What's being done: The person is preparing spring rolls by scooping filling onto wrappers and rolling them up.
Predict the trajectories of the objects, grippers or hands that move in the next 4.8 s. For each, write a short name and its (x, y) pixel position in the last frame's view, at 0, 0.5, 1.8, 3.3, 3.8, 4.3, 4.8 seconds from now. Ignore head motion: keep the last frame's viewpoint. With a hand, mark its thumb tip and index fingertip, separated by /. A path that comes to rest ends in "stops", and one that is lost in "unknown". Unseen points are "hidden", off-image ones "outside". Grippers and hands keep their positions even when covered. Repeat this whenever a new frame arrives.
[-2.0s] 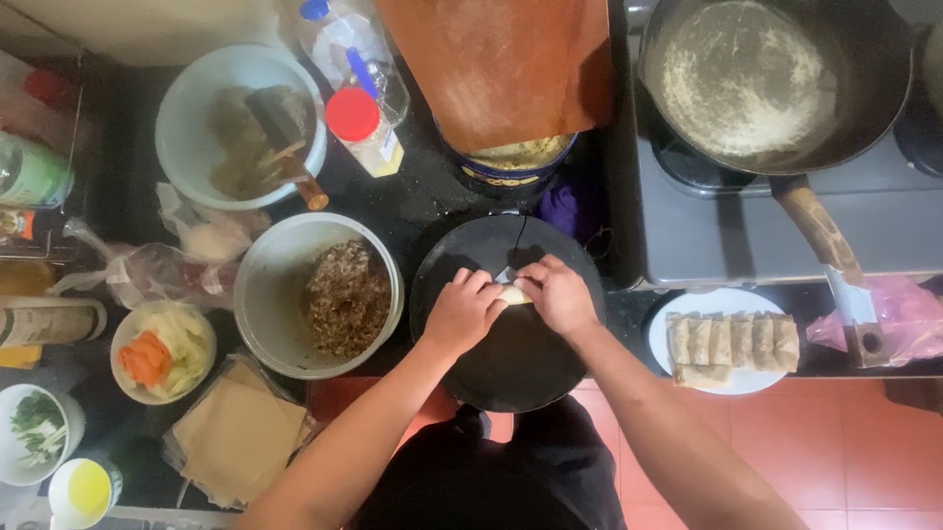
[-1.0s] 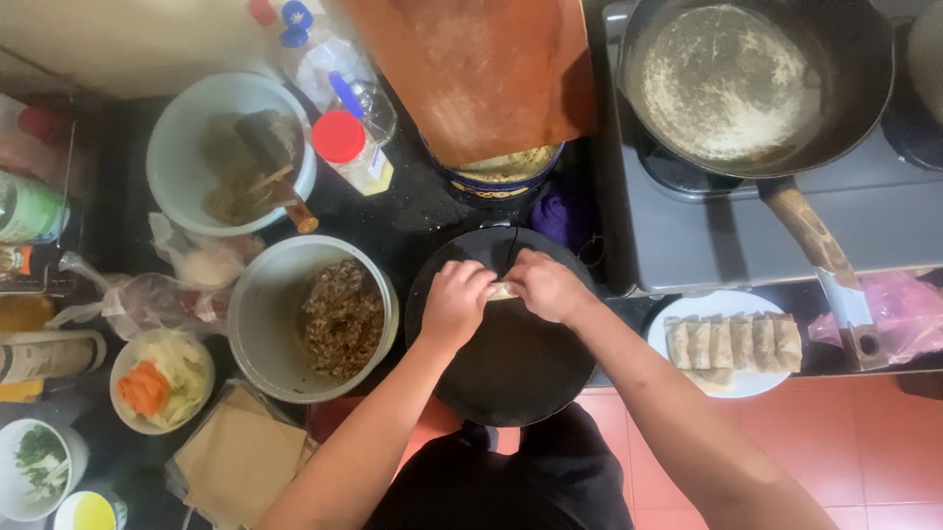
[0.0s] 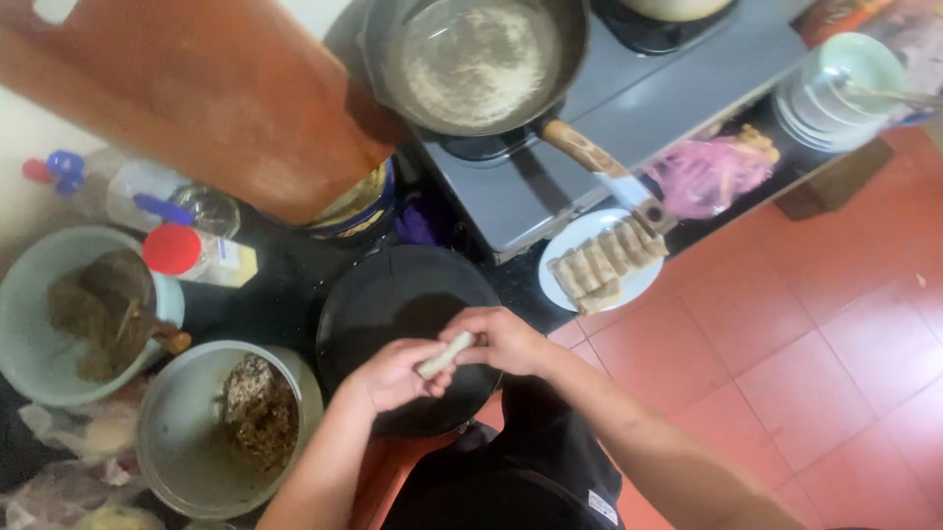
rolled spring roll: (445, 355) (554, 360) (643, 274) hidden (647, 284) stops
square rice paper wrapper: hidden hidden hidden outside outside (353, 451) (422, 351)
left hand: (449, 347)/(448, 360) (562, 377)/(554, 358) (658, 282)/(644, 277) outside outside (407, 496)/(406, 492) (445, 404)/(443, 407)
right hand: (453, 362)/(441, 341) (559, 364)/(556, 350) (658, 254)/(660, 260) (553, 338)/(557, 331) (470, 432)/(473, 418) (421, 459)/(415, 390) (461, 341)/(463, 346)

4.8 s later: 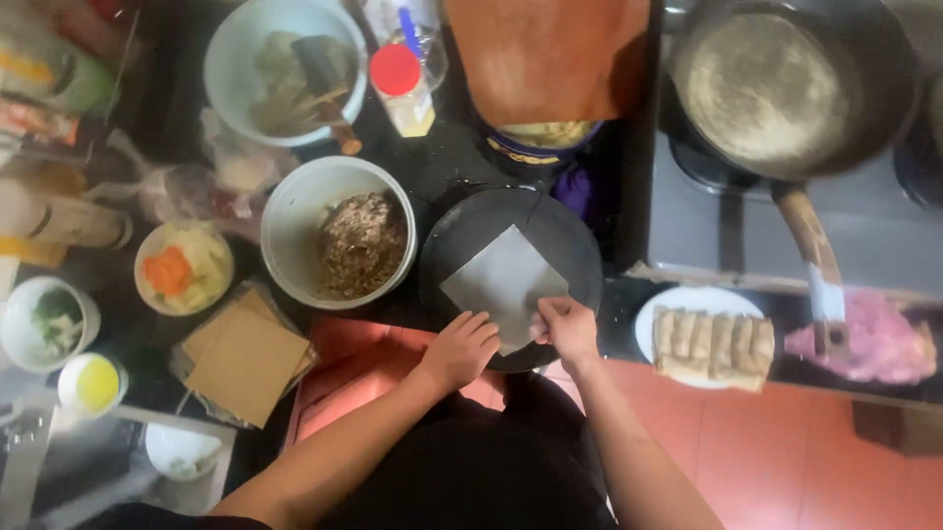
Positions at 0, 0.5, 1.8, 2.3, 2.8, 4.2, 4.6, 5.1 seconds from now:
metal spoon: hidden hidden hidden (315, 262) (371, 231) (525, 311) (526, 307) (523, 331)
scoop of minced filling: hidden hidden hidden hidden (370, 242) (506, 324) stops
left hand: (499, 341)/(492, 341) (453, 331)/(457, 324) (317, 295)/(304, 287) (317, 296)/(305, 288) (362, 325)/(364, 324) (502, 348)/(494, 349) stops
right hand: (540, 303)/(536, 309) (382, 258)/(378, 230) (324, 269)/(333, 270) (348, 259)/(351, 266) (423, 211)/(416, 221) (550, 318)/(549, 317) (554, 322)/(555, 322) (549, 340)/(550, 340)

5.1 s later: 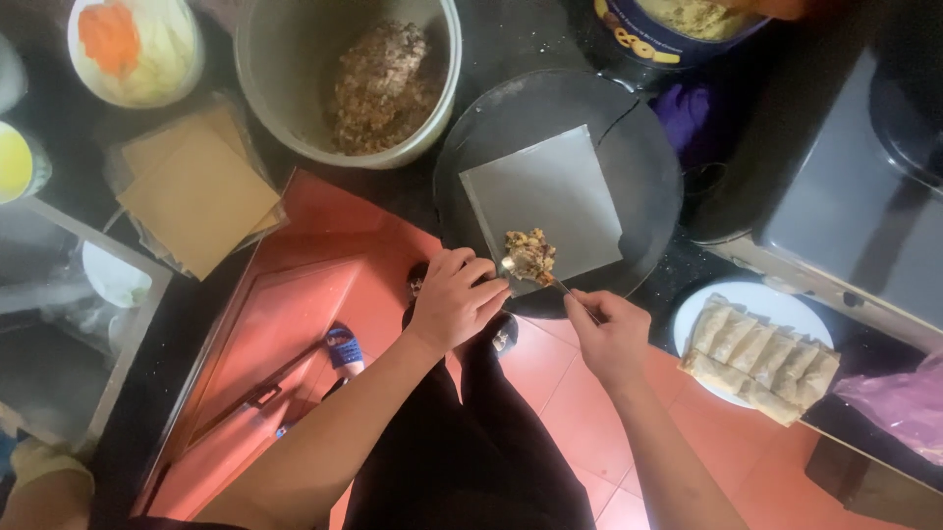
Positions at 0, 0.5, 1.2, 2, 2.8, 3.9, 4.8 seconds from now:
metal spoon: (548, 278) (572, 257) (570, 254) (579, 257) (600, 282) hidden hidden
left hand: (507, 284)/(500, 290) (528, 291)/(585, 266) (542, 296)/(579, 256) (545, 289)/(567, 255) (546, 288)/(571, 251) (570, 276)/(539, 280) (532, 236)/(553, 219)
right hand: (572, 299)/(573, 299) (595, 291)/(590, 288) (592, 293)/(588, 290) (603, 295)/(597, 293) (620, 309)/(613, 305) (375, 106)/(386, 93) (512, 319)/(524, 300)

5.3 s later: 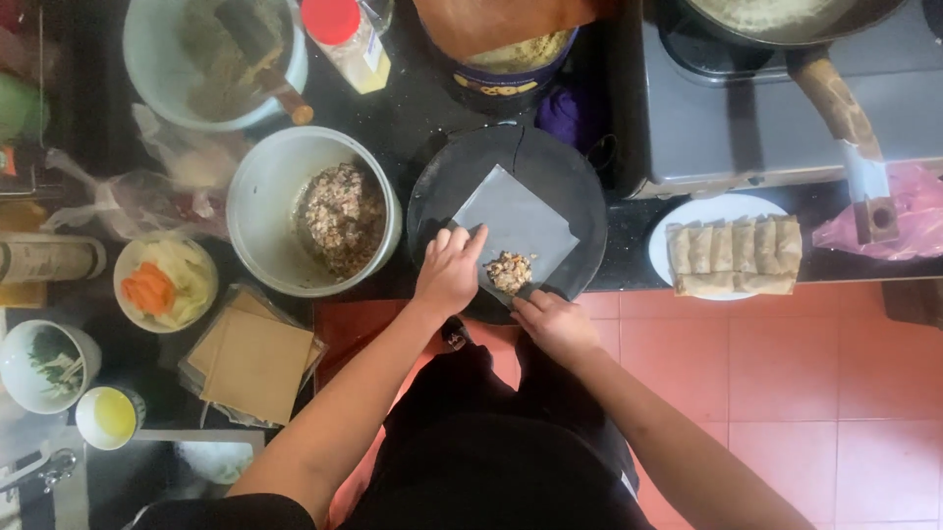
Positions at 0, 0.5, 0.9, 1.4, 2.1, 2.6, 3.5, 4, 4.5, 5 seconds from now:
square rice paper wrapper: (505, 236) (502, 236) (502, 230) (485, 223) (498, 219) (499, 220) (502, 217) stops
scoop of minced filling: (508, 271) (508, 271) (507, 270) (515, 246) (506, 249) (506, 254) (508, 252) (503, 247) (507, 250) (493, 242)
left hand: (474, 261)/(487, 231) (462, 289)/(483, 263) (489, 296)/(491, 267) (510, 267)/(506, 240) (509, 259)/(501, 239) (506, 266)/(499, 252) (504, 234)/(496, 238) (502, 255)/(500, 242) (503, 251)/(494, 249) (481, 232)/(481, 217)
right hand: (515, 315)/(518, 302) (512, 313)/(518, 305) (516, 302)/(522, 301) (506, 218)/(515, 214) (520, 266)/(521, 241) (518, 268)/(516, 247) (514, 250)/(520, 242) (512, 243)/(517, 238) stops

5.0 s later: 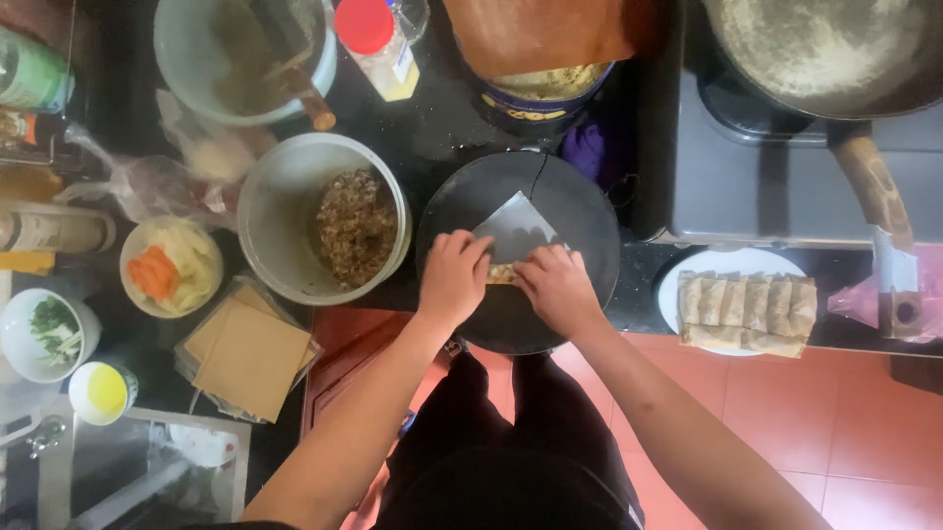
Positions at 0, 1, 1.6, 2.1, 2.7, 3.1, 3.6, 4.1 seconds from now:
scoop of minced filling: (502, 272) (504, 276) (512, 276) (516, 283) (514, 288) (516, 284) (497, 276) (498, 278)
left hand: (492, 262)/(494, 247) (514, 340)/(487, 267) (507, 295)/(501, 265) (508, 294)/(502, 282) (508, 299)/(501, 283) (510, 280)/(505, 279) (458, 270)/(442, 272) (485, 271)/(448, 268)
right hand: (517, 282)/(522, 273) (519, 282)/(519, 276) (525, 296)/(525, 268) (526, 302)/(527, 277) (527, 303)/(529, 287) (520, 283)/(526, 270) stops

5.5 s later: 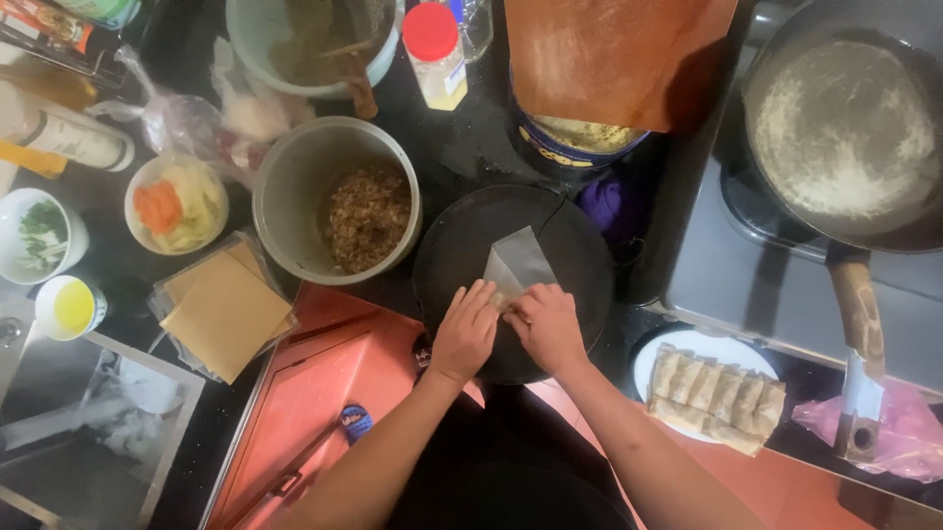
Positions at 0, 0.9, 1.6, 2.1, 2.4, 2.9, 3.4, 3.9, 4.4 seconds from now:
right hand: (508, 316)/(514, 310) (514, 314)/(513, 305) (554, 329)/(559, 314) (495, 343)/(545, 307) (493, 348)/(546, 305) (487, 353)/(539, 302) (490, 354)/(539, 301) (508, 341)/(552, 309) (530, 320)/(537, 325)

